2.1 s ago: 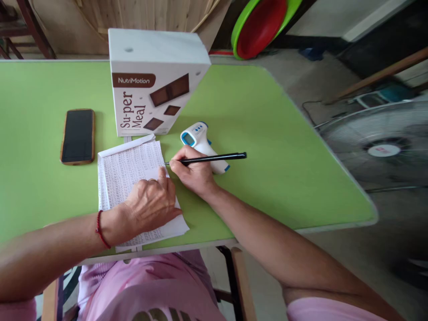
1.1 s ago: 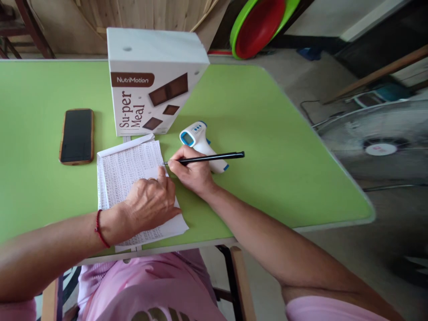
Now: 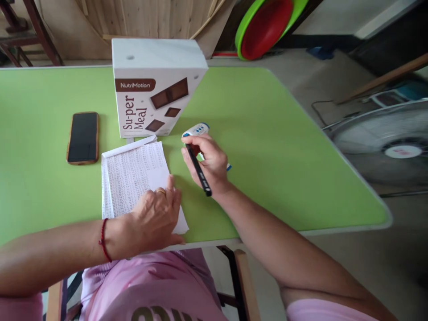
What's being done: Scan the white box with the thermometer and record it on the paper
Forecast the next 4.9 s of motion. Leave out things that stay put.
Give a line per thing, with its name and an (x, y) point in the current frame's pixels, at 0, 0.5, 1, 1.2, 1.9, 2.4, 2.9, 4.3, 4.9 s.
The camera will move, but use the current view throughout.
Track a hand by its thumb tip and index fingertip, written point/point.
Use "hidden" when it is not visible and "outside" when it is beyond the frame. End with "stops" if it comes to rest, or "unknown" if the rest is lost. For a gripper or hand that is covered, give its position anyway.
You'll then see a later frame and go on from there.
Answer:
black pen: (198, 169) (191, 152) (180, 144) (159, 178) (152, 188) stops
white and blue infrared thermometer: (199, 135) (199, 135) (199, 135) (199, 135) (200, 139) (206, 131) (185, 154) (175, 148) (174, 150)
white Super Meal box: (156, 91) (156, 91) (156, 91) (156, 91) (152, 86) (149, 83) (158, 92) stops
paper sheets with handwriting: (139, 185) (139, 185) (141, 192) (151, 191) (157, 193) stops
left hand: (184, 236)/(175, 191) (162, 203)/(147, 197) (110, 148)/(114, 154) (124, 146)/(121, 150) unknown
right hand: (183, 150)/(180, 145) (181, 151)/(175, 147) (175, 150)/(169, 147) (166, 168)/(159, 168) (189, 148)/(199, 133) (196, 143)/(203, 144) (177, 157)/(166, 155) (162, 154)/(162, 157) (161, 156)/(166, 161)

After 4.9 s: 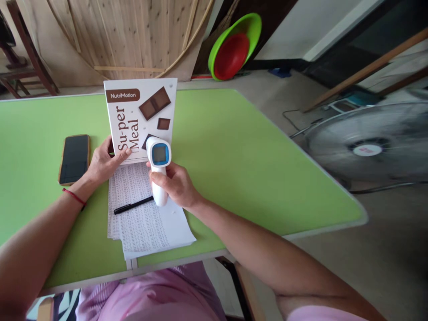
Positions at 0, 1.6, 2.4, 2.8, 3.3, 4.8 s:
black pen: (136, 204) (136, 204) (174, 149) (188, 172) (189, 172) (182, 176)
white and blue infrared thermometer: (158, 168) (181, 154) (184, 161) stops
paper sheets with handwriting: (146, 210) (146, 210) (146, 210) (146, 210) (141, 198) (141, 197)
left hand: (133, 150)/(128, 144) (130, 164)/(107, 126) (126, 163)/(104, 128) (139, 168)/(129, 147) (176, 254)/(184, 214) (176, 255)/(187, 213)
right hand: (149, 173)/(155, 177) (177, 166)/(186, 166) (168, 174)/(171, 173) (161, 170)/(160, 171) (162, 174)/(166, 177) (159, 176)/(165, 180)

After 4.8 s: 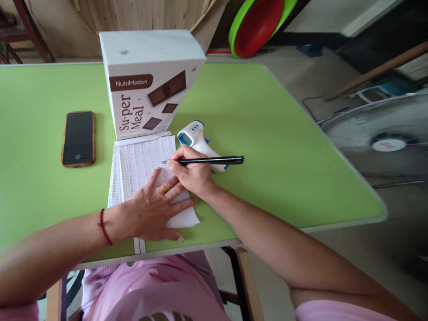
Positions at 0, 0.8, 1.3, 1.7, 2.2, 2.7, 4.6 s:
black pen: (205, 160) (207, 159) (206, 159) (210, 159) (209, 158) (208, 159) (149, 202)
white and blue infrared thermometer: (200, 144) (200, 144) (200, 144) (200, 144) (200, 144) (200, 144) (193, 137)
right hand: (170, 160)/(176, 165) (172, 159)/(177, 165) (171, 161)/(177, 166) (174, 159)/(179, 165) (173, 160)/(179, 166) (172, 160)/(178, 165) (185, 149)/(197, 140)

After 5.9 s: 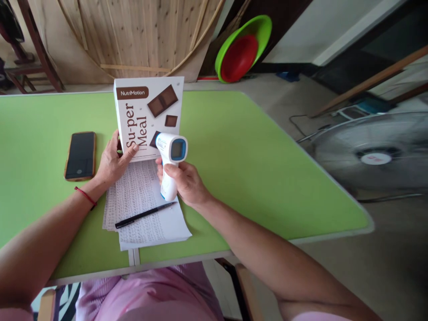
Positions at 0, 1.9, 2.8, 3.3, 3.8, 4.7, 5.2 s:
black pen: (145, 214) (145, 214) (148, 213) (220, 147) (197, 174) (192, 176) (193, 175)
white and blue infrared thermometer: (171, 163) (193, 147) (191, 159) stops
white Super Meal box: (148, 118) (135, 112) (139, 114) stops
left hand: (138, 146)/(133, 137) (122, 144)/(106, 125) (180, 242)/(175, 248) (184, 254)/(179, 206) (183, 242)/(168, 198) (175, 230)/(167, 194) (175, 230)/(167, 193)
right hand: (163, 165)/(158, 164) (181, 156)/(191, 155) (163, 215)/(161, 208) (181, 163)/(187, 166) (166, 176)/(169, 178) stops

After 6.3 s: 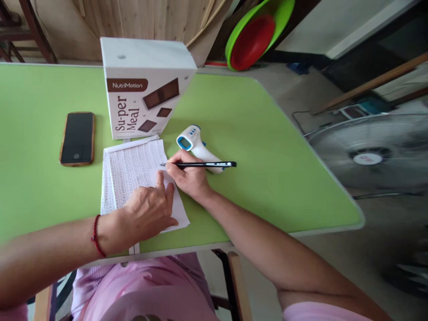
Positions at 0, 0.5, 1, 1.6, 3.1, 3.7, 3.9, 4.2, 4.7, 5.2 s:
black pen: (200, 165) (200, 164) (202, 163) (202, 164) (144, 191) (140, 187) stops
white and blue infrared thermometer: (199, 147) (199, 147) (199, 147) (199, 147) (199, 147) (192, 141) (210, 127) (197, 145) (180, 153) (181, 153)
white Super Meal box: (146, 89) (146, 89) (146, 89) (146, 89) (142, 92) (146, 73) (158, 88) (158, 99) (162, 99) (162, 99)
left hand: (174, 219)/(168, 184) (174, 219)/(167, 184) (175, 220)/(167, 185) (174, 220)/(168, 185) (128, 129)/(115, 107) (132, 124)/(106, 96) (139, 129)/(121, 109) (144, 131)/(132, 119) (145, 132)/(137, 121) (145, 132)/(138, 121)
right hand: (169, 162)/(173, 169) (169, 164)/(173, 170) (171, 163)/(174, 169) (170, 162)/(174, 169) (160, 173)/(154, 177) (188, 155)/(197, 152) (198, 141)/(207, 138) (188, 153)/(178, 145) (176, 155)/(164, 157) (176, 155)/(165, 157)

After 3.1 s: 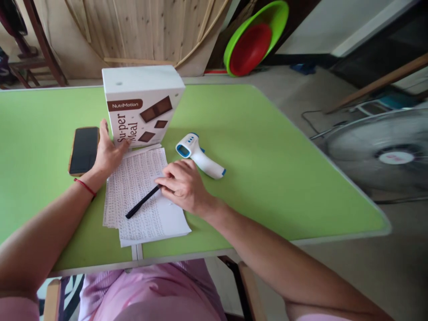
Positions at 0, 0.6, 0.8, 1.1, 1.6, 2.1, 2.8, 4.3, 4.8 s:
white and blue infrared thermometer: (199, 156) (193, 149) (208, 136) (191, 154) (177, 162) (178, 161) (206, 147) (191, 153) (198, 162)
white Super Meal box: (142, 108) (144, 93) (155, 104) (156, 113) (160, 113) (160, 113) (159, 113) (143, 108) (146, 108)
left hand: (131, 141)/(119, 122) (133, 136)/(110, 113) (140, 141)/(123, 123) (144, 142)/(134, 132) (146, 143)/(138, 133) (146, 143)/(139, 133) (145, 144)/(134, 129) (130, 142)/(116, 123) (126, 142)/(121, 124)
right hand: (162, 180)/(157, 184) (190, 162)/(199, 159) (198, 149)/(207, 146) (184, 161)/(176, 154) (174, 164)/(164, 165) (174, 163)/(165, 165) (191, 155)/(195, 154) (183, 164)/(196, 156) (158, 185)/(154, 186)

